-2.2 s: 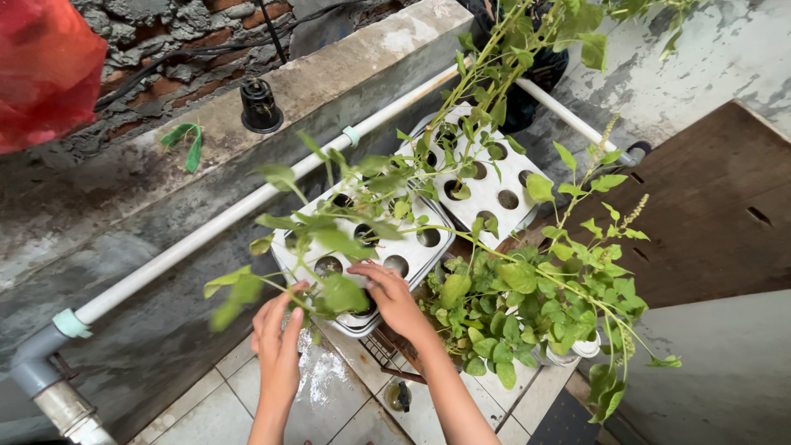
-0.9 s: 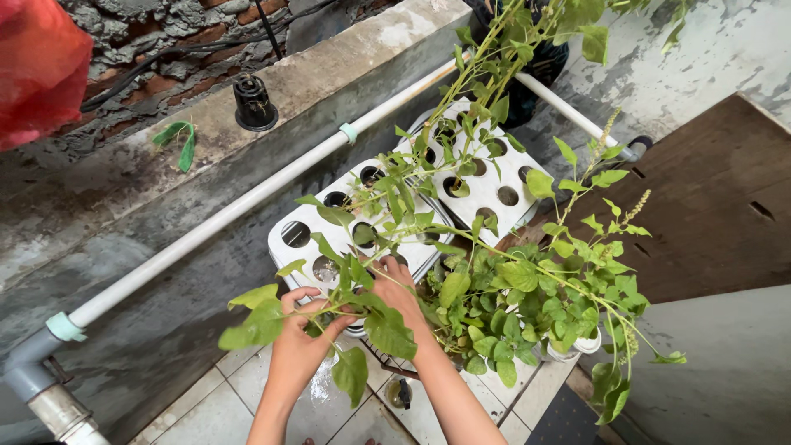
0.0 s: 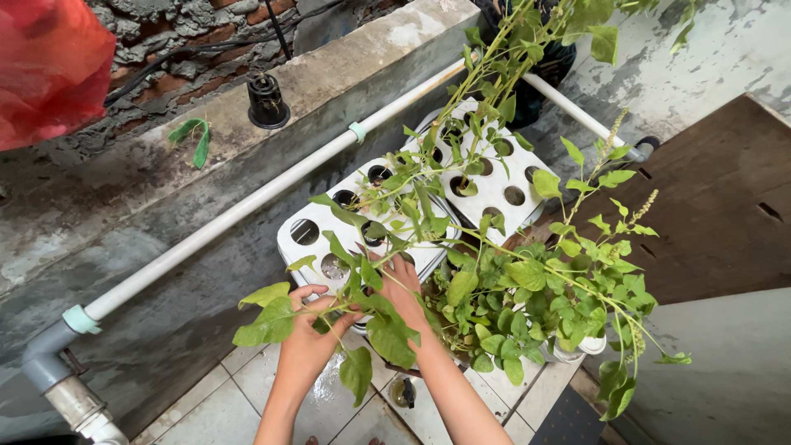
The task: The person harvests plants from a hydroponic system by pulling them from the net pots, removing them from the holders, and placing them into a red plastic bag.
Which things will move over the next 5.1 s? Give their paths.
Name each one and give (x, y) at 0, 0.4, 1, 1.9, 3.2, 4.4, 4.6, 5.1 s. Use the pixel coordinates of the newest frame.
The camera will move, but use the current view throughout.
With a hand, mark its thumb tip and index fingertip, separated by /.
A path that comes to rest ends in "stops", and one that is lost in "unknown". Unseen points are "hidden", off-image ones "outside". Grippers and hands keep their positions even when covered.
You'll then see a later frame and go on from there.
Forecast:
left hand: (357, 319)/(352, 305) (359, 319)/(354, 307) (362, 330)/(342, 287) (343, 324)/(346, 305) (313, 331)/(298, 305) (234, 385)/(235, 377) (224, 396)/(208, 371) (209, 261)/(217, 253)
right hand: (370, 291)/(363, 260) (367, 308)/(362, 290) (405, 289)/(383, 268) (393, 306)/(378, 288) (416, 327)/(409, 301) (457, 396)/(453, 392) (479, 402)/(497, 400) (530, 159)/(528, 154)

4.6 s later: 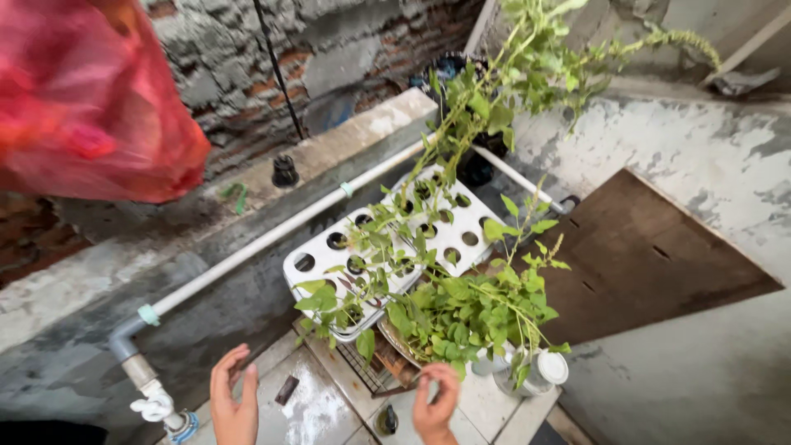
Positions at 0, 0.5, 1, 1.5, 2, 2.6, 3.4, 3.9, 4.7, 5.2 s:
tall spinach plant with heart-shaped leaves: (377, 244) (377, 244) (392, 210) (338, 212) (301, 199) (277, 210) (289, 206) (280, 209) (285, 212) (291, 204)
small-leaved spinach plant: hidden hidden hidden hidden hidden (365, 225) (357, 216) (367, 207) stops
left hand: (250, 366)/(240, 350) (242, 278)/(246, 273) (303, 233)/(307, 225) (333, 237)/(327, 219) (316, 223)/(314, 219) (309, 222)/(309, 221) (310, 230)/(310, 218) (319, 228)/(318, 227) (324, 238)/(321, 236) (327, 238)/(322, 237)
right hand: (424, 374)/(435, 369) (457, 207)/(458, 203) (399, 216)/(398, 216) (345, 214)/(375, 202) (382, 217)/(383, 206) (378, 212)/(383, 211) (371, 209)/(370, 211) (346, 234)/(328, 235) (332, 255)/(343, 239) (334, 241)/(336, 234)

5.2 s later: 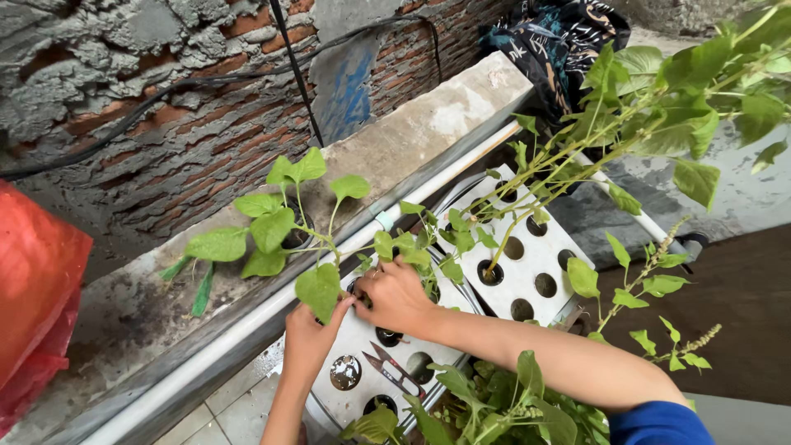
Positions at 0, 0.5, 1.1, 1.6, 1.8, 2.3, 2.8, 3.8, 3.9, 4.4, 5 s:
tall spinach plant with heart-shaped leaves: (297, 231) (297, 231) (298, 231) (298, 229) (295, 229) (292, 229) (293, 231) (308, 205) (311, 207) stops
left hand: (350, 303)/(342, 296) (349, 302)/(343, 295) (352, 306)/(346, 297) (355, 308)/(350, 298) (358, 330)/(337, 312) (272, 339)/(262, 336) (352, 325)/(345, 317) (362, 308)/(355, 302) (359, 307)/(354, 302) stops
right hand: (360, 304)/(364, 291) (360, 303)/(364, 297) (365, 274)/(363, 267) (362, 292)/(357, 284) (365, 300)/(367, 287) (379, 323)/(360, 291) (381, 301)/(370, 306) (376, 305)/(368, 304) (380, 305)/(364, 304) (389, 293)/(378, 293) (386, 299)/(382, 293)

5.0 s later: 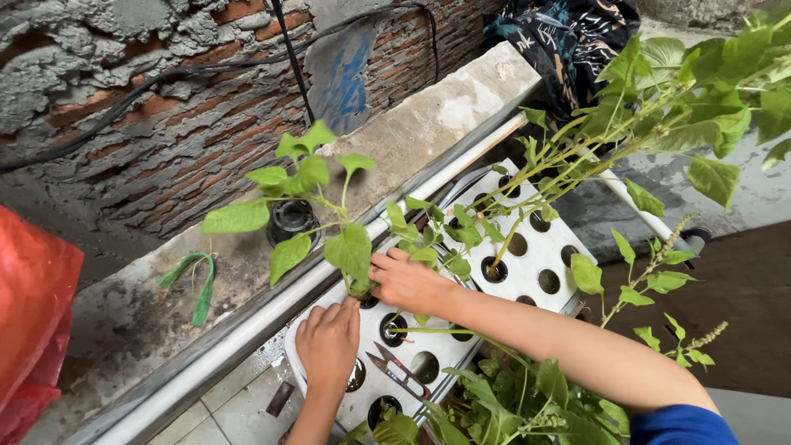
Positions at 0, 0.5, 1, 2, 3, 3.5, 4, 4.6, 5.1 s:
small-leaved spinach plant: (420, 241) (420, 241) (420, 241) (420, 241) (420, 241) (420, 241) (420, 241) (412, 257) (412, 258)
left hand: (355, 307)/(350, 302) (336, 326)/(328, 309) (379, 306)/(373, 292) (371, 307)/(368, 305) (377, 315)/(374, 311) (381, 309)/(370, 297) (383, 295)/(377, 291) (380, 306)/(370, 301) (379, 309)/(362, 307)
right hand: (388, 296)/(384, 291) (385, 307)/(382, 301) (388, 286)/(380, 282) (405, 311)/(394, 299) (386, 301)/(387, 302) (411, 318)/(412, 321) (450, 339)/(444, 347) (438, 279)/(428, 267) (416, 300)/(423, 255)

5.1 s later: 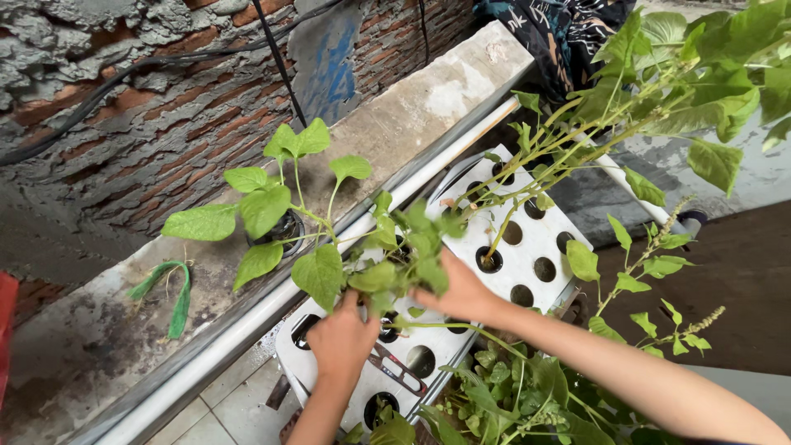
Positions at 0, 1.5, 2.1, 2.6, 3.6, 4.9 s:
tall spinach plant with heart-shaped leaves: (294, 209) (279, 222) stops
small-leaved spinach plant: (398, 262) (354, 295) (349, 290) (345, 288) (357, 282) (353, 277)
left hand: (373, 306)/(355, 305) (353, 317)/(344, 311) (347, 319)/(338, 314) (346, 309)/(328, 309) (379, 323)/(367, 315) (371, 290)/(369, 284)
right hand: (410, 297)/(415, 250) (442, 358)/(411, 370) (376, 281)/(380, 257) (377, 273)/(379, 276) (378, 282)/(375, 278) (383, 288)/(384, 279)

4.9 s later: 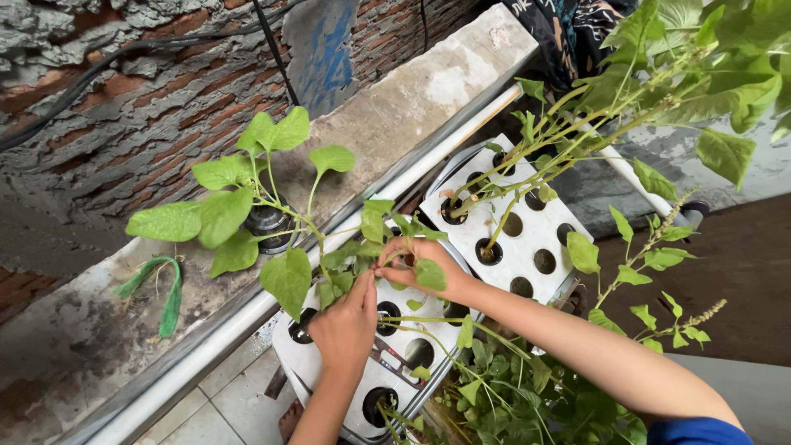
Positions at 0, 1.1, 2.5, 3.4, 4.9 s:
tall spinach plant with heart-shaped leaves: (272, 205) (272, 196) (247, 204) (237, 206) (365, 150)
left hand: (368, 279)/(366, 273) (334, 322)/(324, 317) (355, 285)/(356, 269) (337, 312)/(306, 286) (341, 295)/(342, 280)
right hand: (381, 277)/(381, 268) (383, 285)/(379, 271) (385, 290)/(379, 283) (404, 292)/(395, 286) (378, 291)/(371, 281)

